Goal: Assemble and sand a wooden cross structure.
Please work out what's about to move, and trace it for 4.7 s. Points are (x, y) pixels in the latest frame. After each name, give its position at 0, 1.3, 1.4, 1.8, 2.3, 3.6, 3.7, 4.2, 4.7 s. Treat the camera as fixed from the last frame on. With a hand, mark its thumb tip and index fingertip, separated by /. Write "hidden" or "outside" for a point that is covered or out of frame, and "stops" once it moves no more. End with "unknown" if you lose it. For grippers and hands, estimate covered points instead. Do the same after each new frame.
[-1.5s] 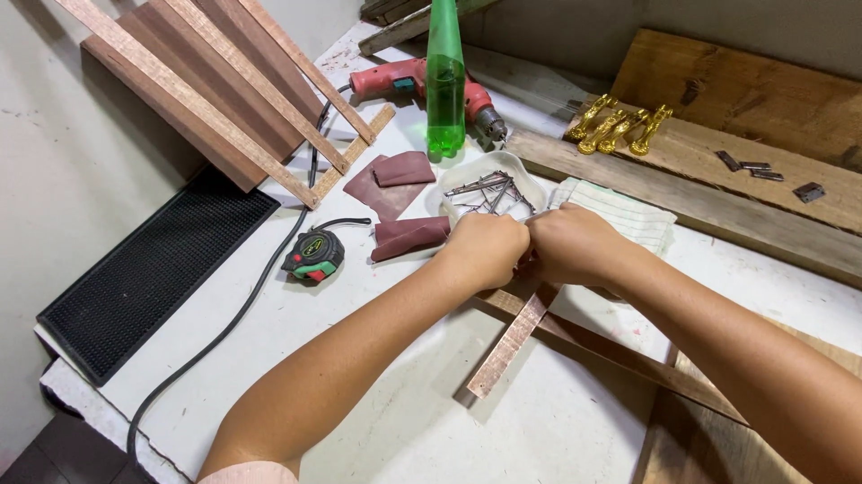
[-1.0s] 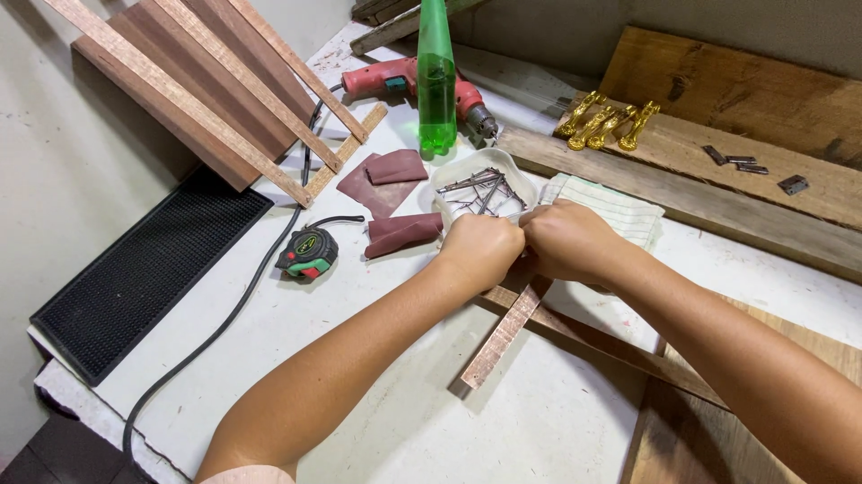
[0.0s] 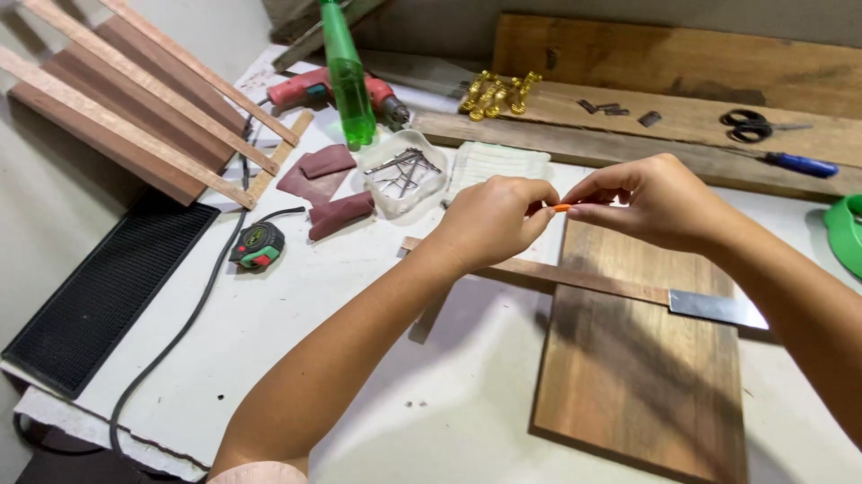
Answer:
orange pencil: (562, 207) (739, 258) (734, 246) (854, 205) (749, 262) (747, 294) (746, 288) (745, 218) (705, 248)
steel ruler: (734, 312) (734, 312) (734, 312) (734, 312) (734, 312) outside outside (801, 311) (692, 300)
left hand: (550, 211)/(555, 209) (679, 299)/(677, 274) (677, 301)/(673, 274) (662, 290)/(667, 274) (658, 288)/(667, 280) (654, 293)/(659, 273) (654, 293)/(658, 271) (715, 273)/(702, 259) (661, 263)/(645, 233)
right hand: (576, 217)/(570, 204) (757, 251)/(750, 254) (780, 247)/(760, 244) (835, 221)/(804, 217) (700, 275)/(702, 273) (733, 310)/(729, 281) (728, 309)/(730, 276) (704, 217)/(718, 205) (676, 229)/(666, 222)

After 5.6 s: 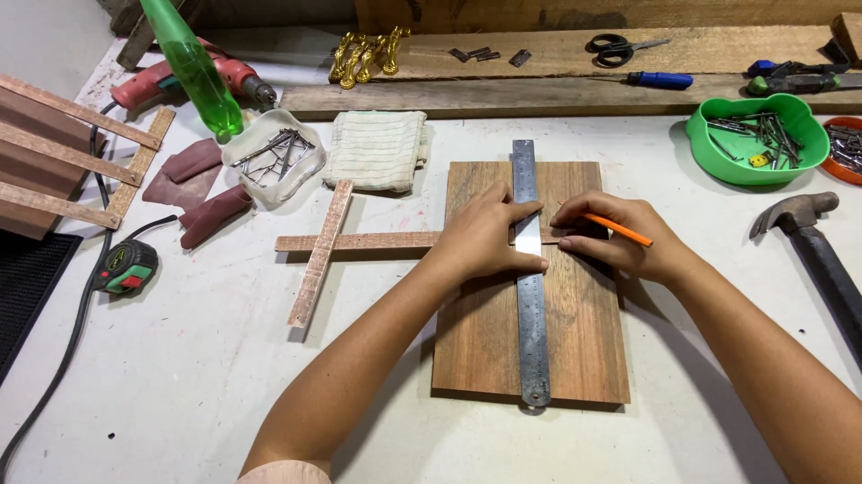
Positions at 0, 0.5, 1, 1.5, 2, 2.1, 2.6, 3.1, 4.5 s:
orange pencil: (613, 226) (612, 228) (608, 234) (610, 196) (589, 193) (587, 194) (584, 191) (585, 191) (493, 177)
left hand: (545, 276)/(538, 205) (548, 277)/(536, 205) (547, 275)/(539, 205) (553, 276)/(538, 205) (555, 270)/(539, 204) (555, 270)/(538, 205) (555, 269)/(539, 206) (557, 270)/(538, 206) (459, 177)/(453, 169)
right hand: (565, 245)/(561, 222) (562, 241)/(559, 221) (561, 243)/(557, 221) (569, 200)/(556, 205) (558, 200)/(568, 210) (557, 200)/(563, 211) (554, 198)/(562, 209) (555, 199)/(563, 211) (497, 193)/(484, 168)

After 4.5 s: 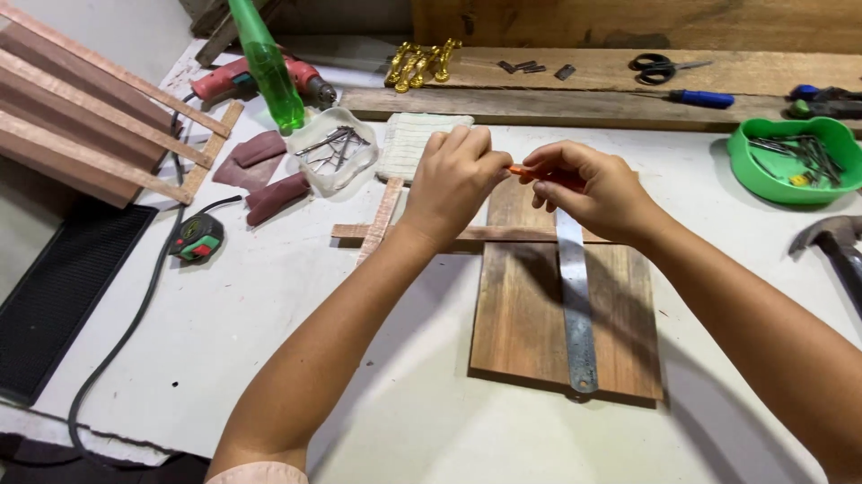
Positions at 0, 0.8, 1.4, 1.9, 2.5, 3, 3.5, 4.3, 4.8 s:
orange pencil: (536, 172) (365, 156) (346, 152) stops
steel ruler: (574, 276) (574, 276) (574, 276) (569, 268) (570, 242) (405, 175) (343, 190) (331, 204) (331, 204)
wooden cross: (465, 235) (465, 235) (465, 235) (465, 235) (465, 235) (465, 235) (465, 235) (456, 245) (502, 246)
left hand: (506, 171)/(502, 164) (332, 156)/(335, 152) (411, 171)/(410, 165) (557, 261)/(563, 244) (556, 230)/(569, 215) (400, 196)/(397, 169) (334, 209)/(330, 186) (394, 224)/(396, 200) (437, 226)/(434, 197)
right hand: (539, 186)/(528, 165) (368, 148)/(365, 142) (427, 169)/(425, 158) (554, 282)/(581, 248) (578, 257)/(594, 213) (434, 183)/(422, 149) (367, 194)/(356, 182) (469, 243)/(464, 225) (514, 255)/(510, 236)

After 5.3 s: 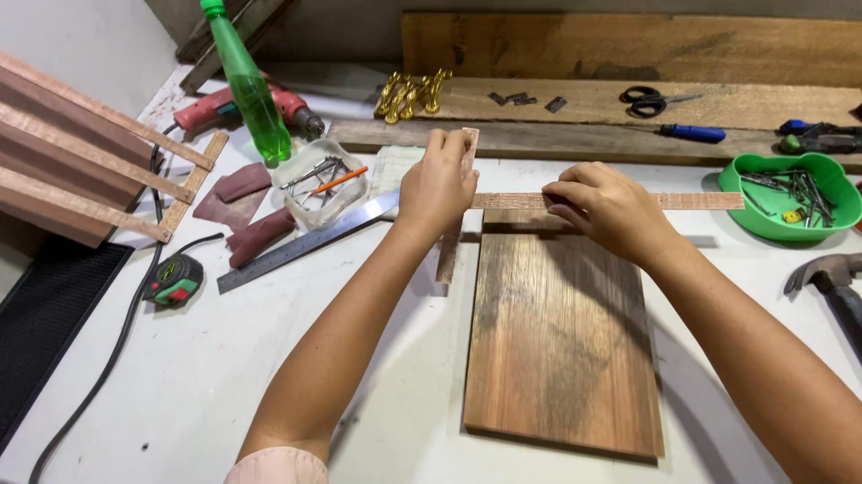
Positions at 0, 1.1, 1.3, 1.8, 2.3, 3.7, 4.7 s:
wooden cross: (536, 202) (532, 153) stops
left hand: (475, 175)/(464, 143) (464, 142)/(469, 118) (497, 150)/(503, 134) (751, 277)/(762, 267) outside outside outside
right hand: (552, 207)/(550, 191) (547, 160)/(546, 138) (573, 181)/(572, 161) (818, 319)/(824, 289) outside outside outside

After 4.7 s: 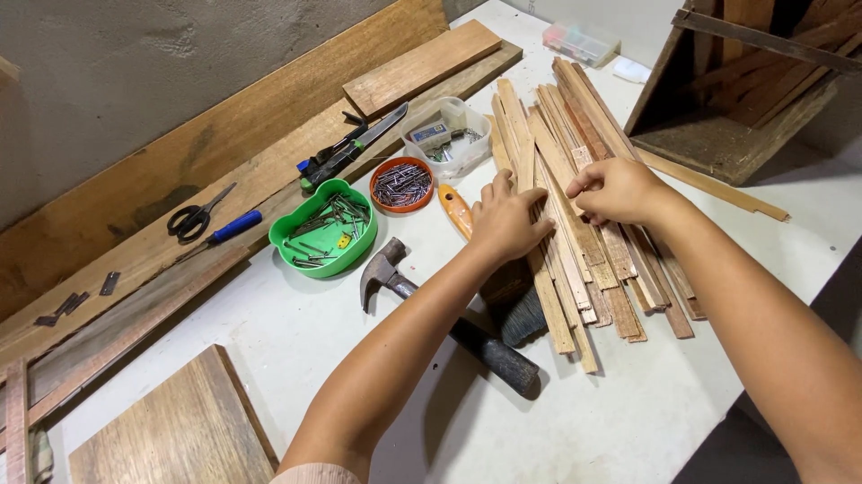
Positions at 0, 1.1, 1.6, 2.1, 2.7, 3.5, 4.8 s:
short pale wooden strip: hidden (569, 163) (566, 208) (502, 218) (285, 366) outside outside
pinkish wooden strip: hidden (536, 168) (539, 178) (542, 187) (542, 187) hidden hidden
left hand: (552, 228)/(541, 192) (546, 184)/(549, 186) (540, 182)/(571, 135) (490, 224)/(483, 213) (280, 371)/(277, 352) (169, 476)/(165, 432) outside
right hand: (578, 202)/(572, 197) (573, 213)/(567, 207) (561, 213)/(574, 234) (530, 214)/(519, 199) (339, 328)/(327, 313) outside/(188, 472) outside

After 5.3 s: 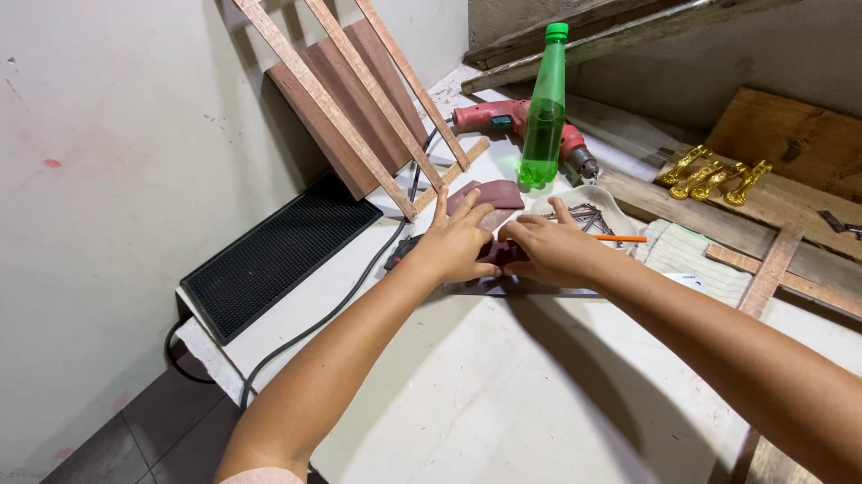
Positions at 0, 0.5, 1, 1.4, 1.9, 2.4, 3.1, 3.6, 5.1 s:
rolled maroon sandpaper: (498, 253) (541, 243) (800, 389) outside (856, 441) (839, 446) (852, 453) outside outside
left hand: (492, 278)/(486, 241) (537, 258)/(537, 229) (802, 412)/(811, 377) outside outside outside/(851, 370) outside/(849, 368) outside/(848, 373) outside
right hand: (511, 272)/(505, 239) (557, 261)/(548, 228) outside/(806, 373) outside outside outside outside outside outside

